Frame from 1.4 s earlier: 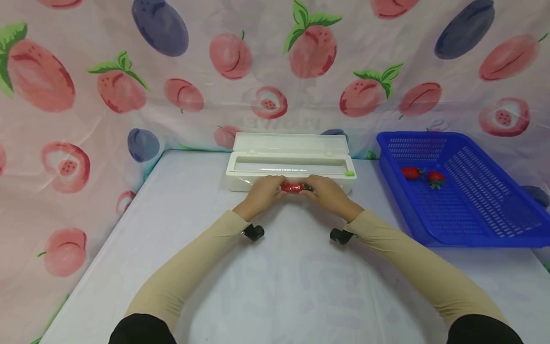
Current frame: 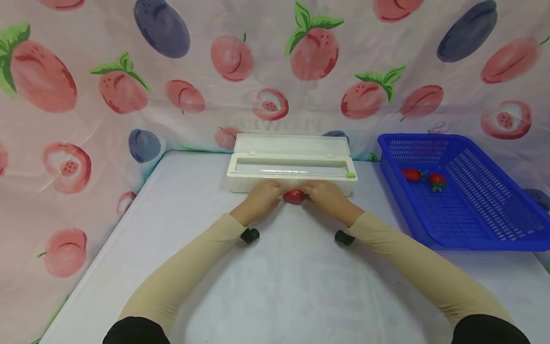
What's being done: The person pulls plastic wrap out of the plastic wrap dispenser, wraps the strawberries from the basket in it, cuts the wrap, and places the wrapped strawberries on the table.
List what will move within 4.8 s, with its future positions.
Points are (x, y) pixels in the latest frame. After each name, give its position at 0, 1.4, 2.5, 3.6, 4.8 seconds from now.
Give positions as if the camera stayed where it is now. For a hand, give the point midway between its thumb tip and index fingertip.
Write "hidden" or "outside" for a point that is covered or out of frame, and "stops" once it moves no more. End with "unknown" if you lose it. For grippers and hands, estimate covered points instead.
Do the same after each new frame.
green slide cutter: (352, 176) (352, 176) (352, 176) (352, 175) (316, 175)
left hand: (286, 193) (236, 175) (313, 175) (350, 175) (315, 174)
right hand: (301, 194) (257, 175) (339, 176) stops

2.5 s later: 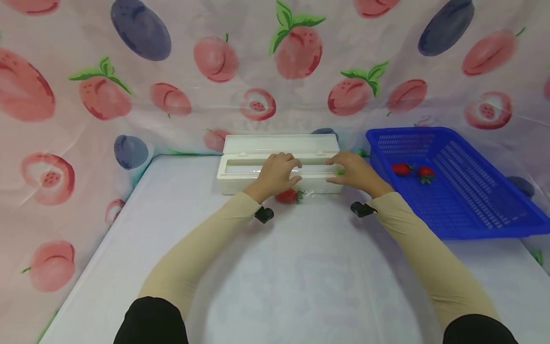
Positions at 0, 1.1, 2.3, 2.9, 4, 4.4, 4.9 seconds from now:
green slide cutter: (341, 172) (341, 172) (306, 173) (269, 172) (233, 173) (229, 174) (227, 174)
left hand: (302, 173) (339, 171) (305, 172) (269, 173) (233, 173) (228, 174) (225, 174)

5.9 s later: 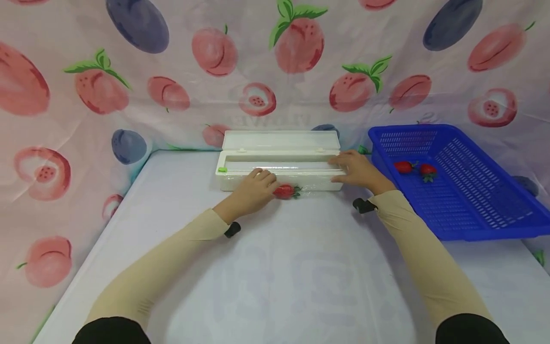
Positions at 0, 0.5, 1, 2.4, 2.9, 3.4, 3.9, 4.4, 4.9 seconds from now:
red strawberry: (285, 192) (292, 192) (290, 202) (283, 206) (278, 208) (278, 208) (278, 208) (278, 208) (280, 213)
clear plastic wrap sheet: (286, 185) (293, 187) (291, 192) (279, 202) (264, 201) (264, 201) (264, 201) (264, 201) (275, 207)
left hand: (276, 188) (287, 191) (287, 201) (278, 206) (226, 168) (222, 171) (222, 169) (272, 203) (278, 213)
right hand: (331, 172) (332, 171) (333, 171) (288, 174) (256, 173) (254, 176) (254, 175) (283, 195) (284, 213)

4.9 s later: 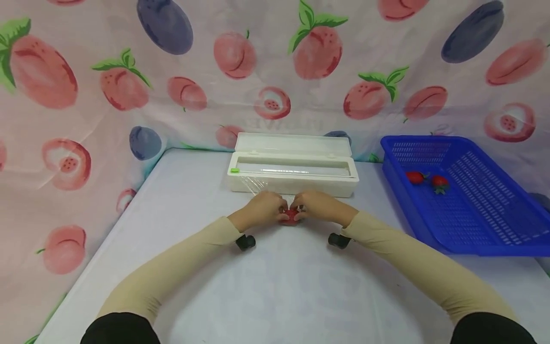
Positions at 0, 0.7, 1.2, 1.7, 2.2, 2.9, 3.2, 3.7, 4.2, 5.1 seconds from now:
red strawberry: (290, 216) (293, 230) (295, 229) (295, 231) (297, 230) (298, 224) (299, 222) stops
clear plastic wrap sheet: (288, 209) (292, 223) (295, 226) (294, 224) (297, 227) (298, 222) stops
left hand: (288, 216) (286, 222) (293, 228) (294, 233) (293, 230) (293, 221) stops
right hand: (294, 216) (299, 227) (298, 226) (303, 227) (302, 230) (301, 224) stops

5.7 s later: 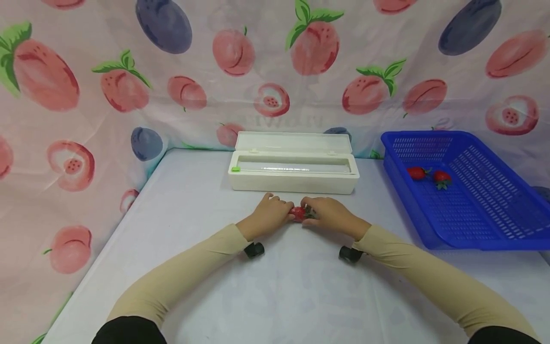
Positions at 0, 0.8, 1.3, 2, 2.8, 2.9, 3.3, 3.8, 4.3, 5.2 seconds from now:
red strawberry: (299, 213) (296, 213) (297, 212) (295, 208) (298, 210) (300, 209) (302, 205) (306, 199) stops
clear plastic wrap sheet: (299, 213) (296, 213) (297, 212) (298, 209) (298, 211) (300, 210) (300, 205) stops
left hand: (293, 214) (294, 211) (290, 214) (284, 211) (290, 209) (291, 209) (292, 202) (299, 211) (297, 210) (297, 202)
right hand: (303, 215) (305, 212) (304, 213) (305, 213) (308, 216) (307, 213) (304, 208) (305, 201) (303, 204) (299, 203)

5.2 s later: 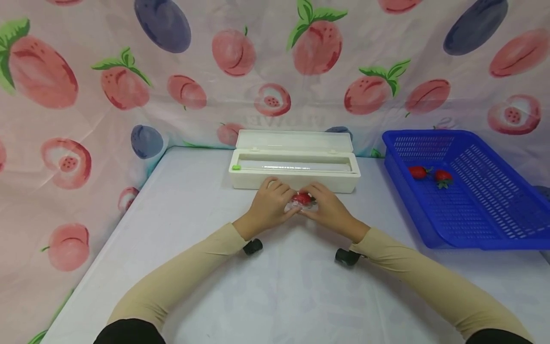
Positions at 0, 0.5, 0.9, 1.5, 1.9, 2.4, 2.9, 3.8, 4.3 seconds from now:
red strawberry: (303, 199) (302, 201) (299, 204) (294, 197) (291, 197) (277, 192) (235, 190) (179, 197) (180, 196)
clear plastic wrap sheet: (302, 202) (302, 203) (299, 204) (294, 197) (291, 197) (278, 192) (236, 190) (179, 197) (180, 196)
left hand: (298, 202) (297, 203) (295, 205) (288, 199) (289, 197) (274, 193) (232, 192) (176, 198) (176, 198)
right hand: (300, 203) (301, 204) (299, 204) (300, 199) (300, 197) (282, 192) (243, 191) (191, 194) (191, 192)

